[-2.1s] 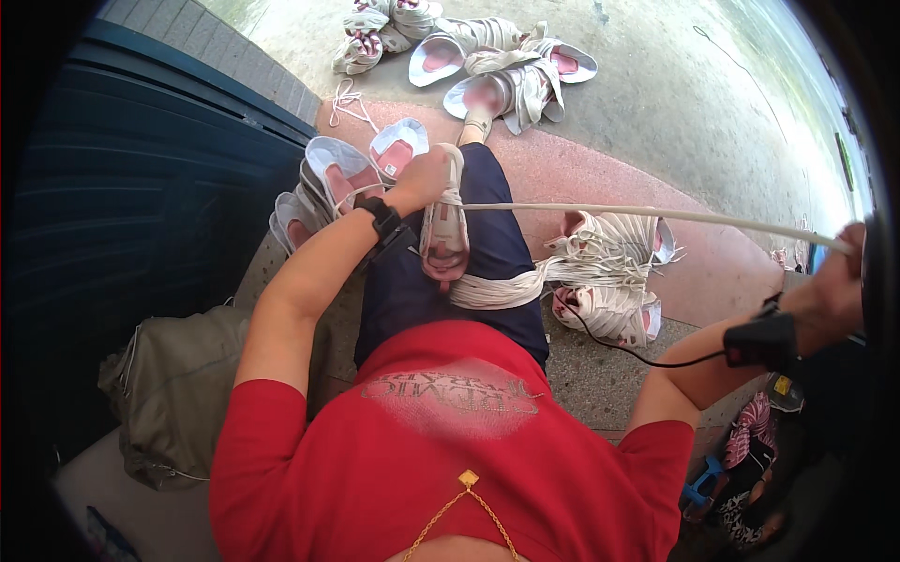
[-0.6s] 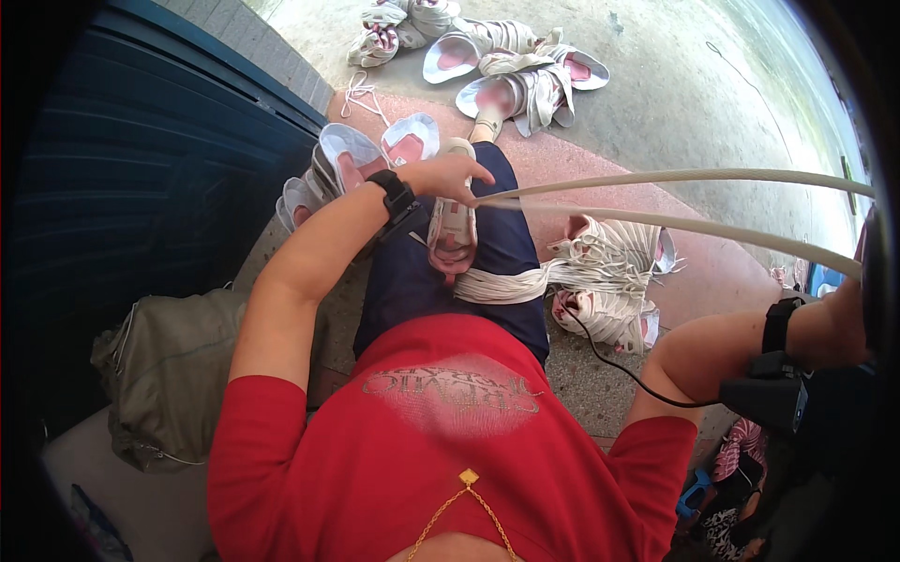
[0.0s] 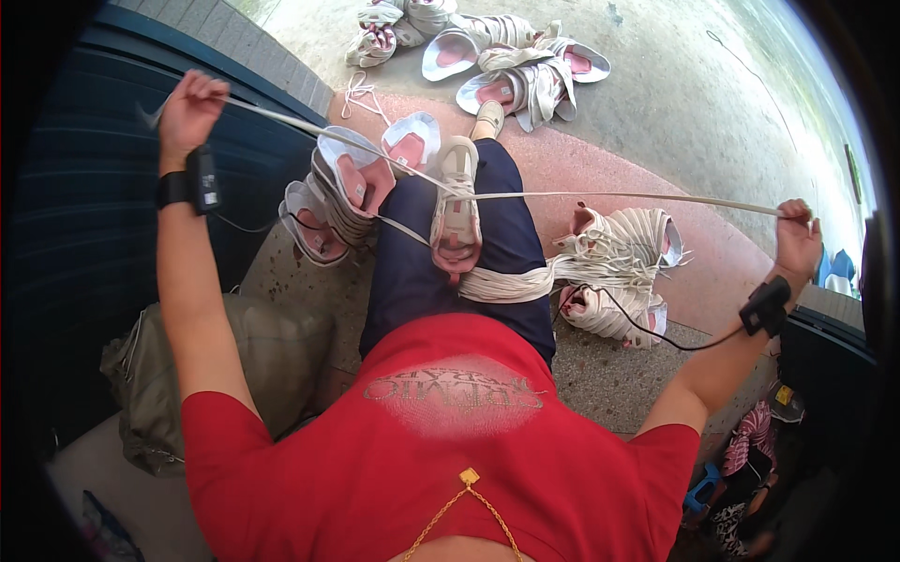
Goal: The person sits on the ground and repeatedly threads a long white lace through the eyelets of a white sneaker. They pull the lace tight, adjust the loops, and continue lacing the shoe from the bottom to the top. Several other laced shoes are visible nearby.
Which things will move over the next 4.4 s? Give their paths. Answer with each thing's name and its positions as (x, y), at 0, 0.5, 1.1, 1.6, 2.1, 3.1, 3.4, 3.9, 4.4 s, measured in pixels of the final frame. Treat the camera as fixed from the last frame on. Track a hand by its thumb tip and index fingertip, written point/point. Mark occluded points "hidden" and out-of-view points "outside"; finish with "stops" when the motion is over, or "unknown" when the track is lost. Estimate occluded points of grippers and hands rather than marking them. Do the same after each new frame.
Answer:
left hand: (205, 71)/(199, 91) (411, 193)/(415, 200) (429, 204)/(424, 207) (442, 216)/(434, 204) (466, 203)/(464, 195) (440, 181)/(444, 169) (432, 186)/(438, 174) (419, 195)/(418, 194) (430, 182)/(430, 180)
right hand: (815, 210)/(806, 201) (484, 216)/(484, 216) (479, 204)/(483, 202) (474, 217)/(480, 210) (483, 216)/(482, 206) (698, 153)/(691, 173) (455, 212)/(447, 219) (446, 211)/(454, 211) (779, 179)/(776, 188)

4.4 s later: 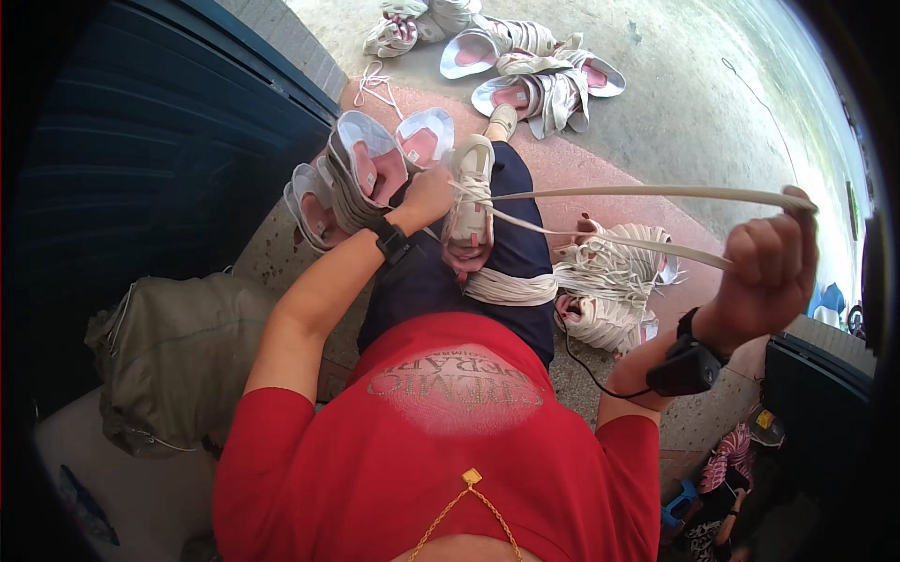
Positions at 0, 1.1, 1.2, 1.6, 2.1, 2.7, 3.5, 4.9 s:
left hand: (445, 178)/(444, 176) (375, 82)/(376, 104) (248, 34)/(255, 46) (388, 137)/(386, 147) (463, 198)/(454, 199) (465, 208)/(463, 205) (471, 210)/(472, 192) (462, 243)/(463, 237)
right hand: (791, 212)/(788, 221) (621, 179)/(614, 178) (536, 205)/(535, 212) (470, 239)/(476, 230) (463, 252)/(468, 243) (465, 260)/(468, 246) (477, 235)/(481, 226) (486, 210)/(485, 206)

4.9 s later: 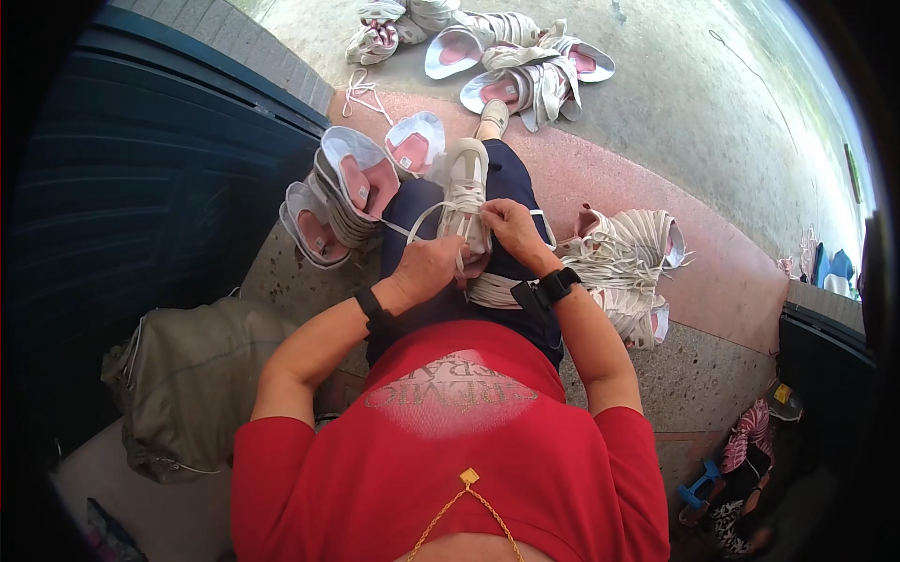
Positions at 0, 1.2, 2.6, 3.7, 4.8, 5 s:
long white shoelace: (465, 201) (465, 202) (463, 204) (465, 201) (475, 201) (483, 205)
left hand: (461, 252)/(461, 246) (452, 205)/(453, 186) (268, 215)/(268, 212) (452, 217)/(445, 208) (461, 208)/(457, 199) (478, 211)/(477, 207)
right hand: (483, 215)/(481, 211) (471, 213)/(472, 206) (631, 235)/(640, 232) (482, 214)/(479, 199) (492, 211)/(494, 208) (495, 210)/(500, 208)

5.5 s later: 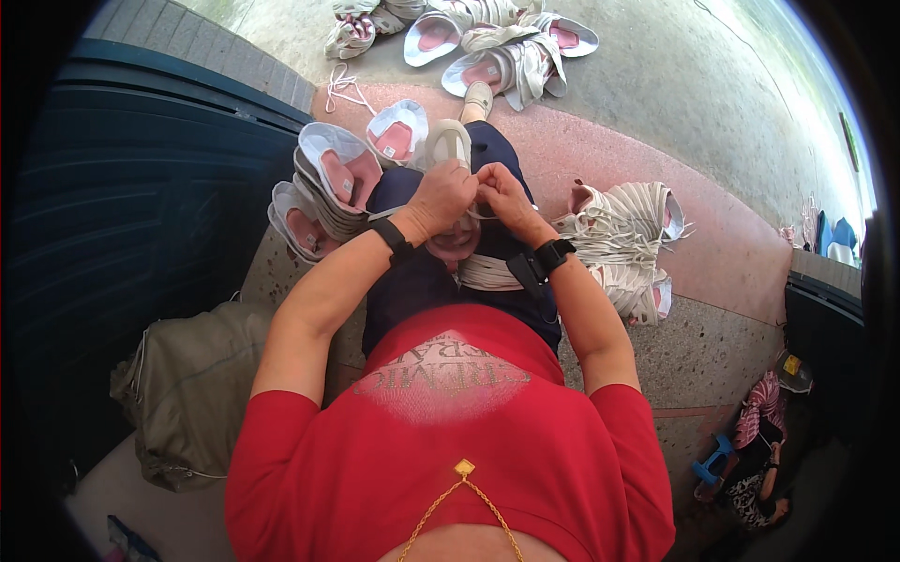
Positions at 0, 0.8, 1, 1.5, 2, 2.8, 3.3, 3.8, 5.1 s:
long white shoelace: (472, 187) (453, 185) stops
left hand: (472, 191)/(467, 187) (437, 197)/(429, 193) (434, 204)/(428, 199) (411, 187)/(407, 183) (436, 195)/(433, 193) (443, 203)/(436, 201) (445, 193)/(432, 203) (422, 200)/(406, 203) (424, 205)/(428, 194)
right hand: (476, 185)/(476, 181) (465, 189)/(468, 183) (464, 196)/(465, 186) (473, 195)/(479, 191) (462, 199)/(474, 199) (466, 204)/(465, 195) (459, 202)/(461, 197) (504, 215)/(503, 211) (494, 226)/(493, 224)

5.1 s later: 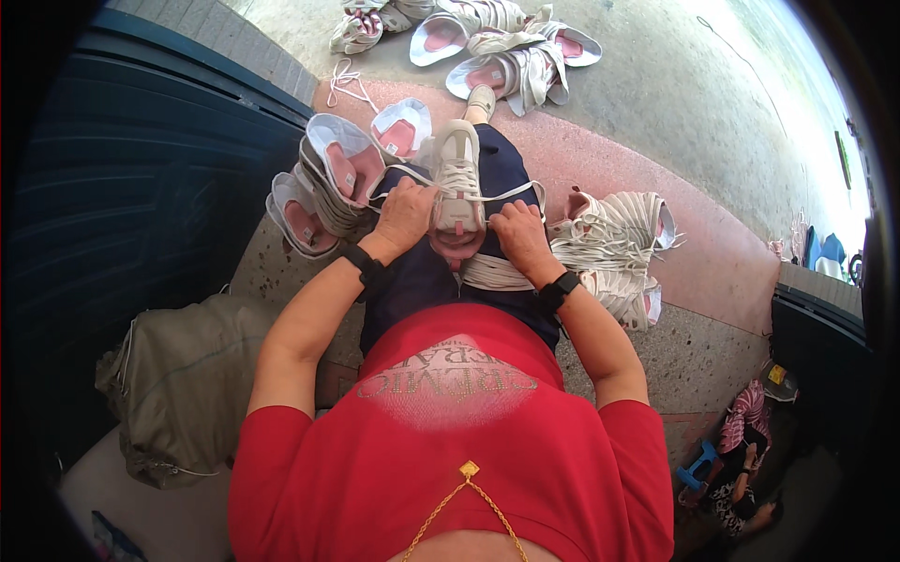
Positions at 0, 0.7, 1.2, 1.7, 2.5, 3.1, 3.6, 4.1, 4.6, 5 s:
long white shoelace: (458, 184) (457, 182) (456, 181) (458, 180) (505, 183) (471, 182) (470, 179) (495, 199) (472, 189) (460, 184)
left hand: (430, 203)/(434, 192) (426, 205)/(428, 199) (421, 199)/(419, 197) (439, 198)/(433, 194) (494, 184)/(497, 160) (494, 163)/(490, 139) (459, 143)/(450, 140) (512, 189)/(508, 184) (434, 181)/(440, 174) (429, 194)/(431, 186)
right hand: (497, 228)/(497, 225) (485, 203)/(482, 201) (482, 204)/(482, 200) (480, 206)/(482, 200) (484, 210)/(486, 207) (470, 220)/(472, 209) (440, 251)/(444, 245) (566, 209)/(571, 203) (800, 255)/(799, 225) (537, 175)/(532, 179)

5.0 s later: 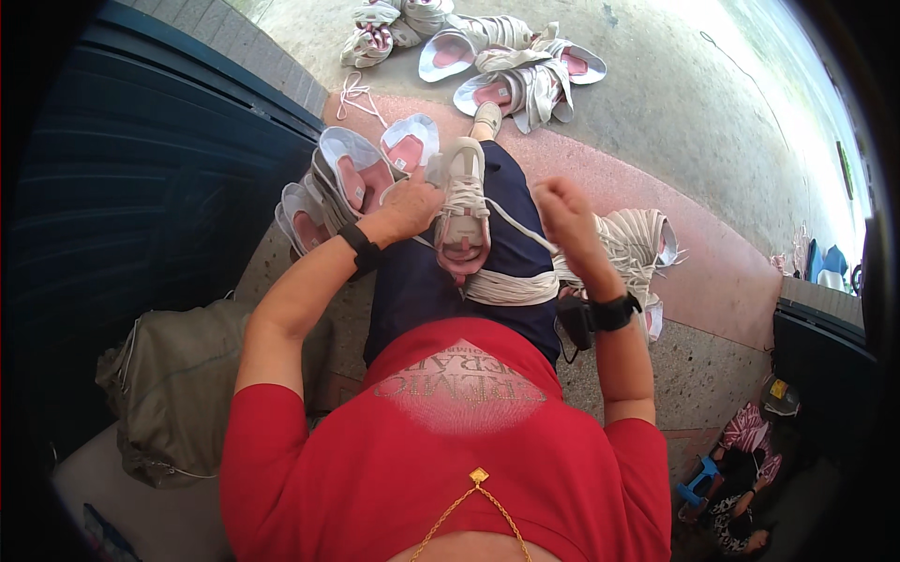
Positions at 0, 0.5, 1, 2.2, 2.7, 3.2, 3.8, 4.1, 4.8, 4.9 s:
left hand: (435, 209)/(437, 201) (439, 196)/(439, 190) (441, 186)/(442, 183) (290, 117)/(295, 121) (455, 211)/(455, 201) (434, 168)/(444, 167) (341, 101)/(353, 105) (334, 105)/(348, 105) (427, 212)/(424, 211) (428, 212)/(425, 211)
right hand: (540, 192)/(535, 196) (453, 228)/(459, 220) (619, 147)/(619, 167) (618, 168)/(608, 171) (498, 223)/(498, 224) (490, 224)/(489, 221) stops

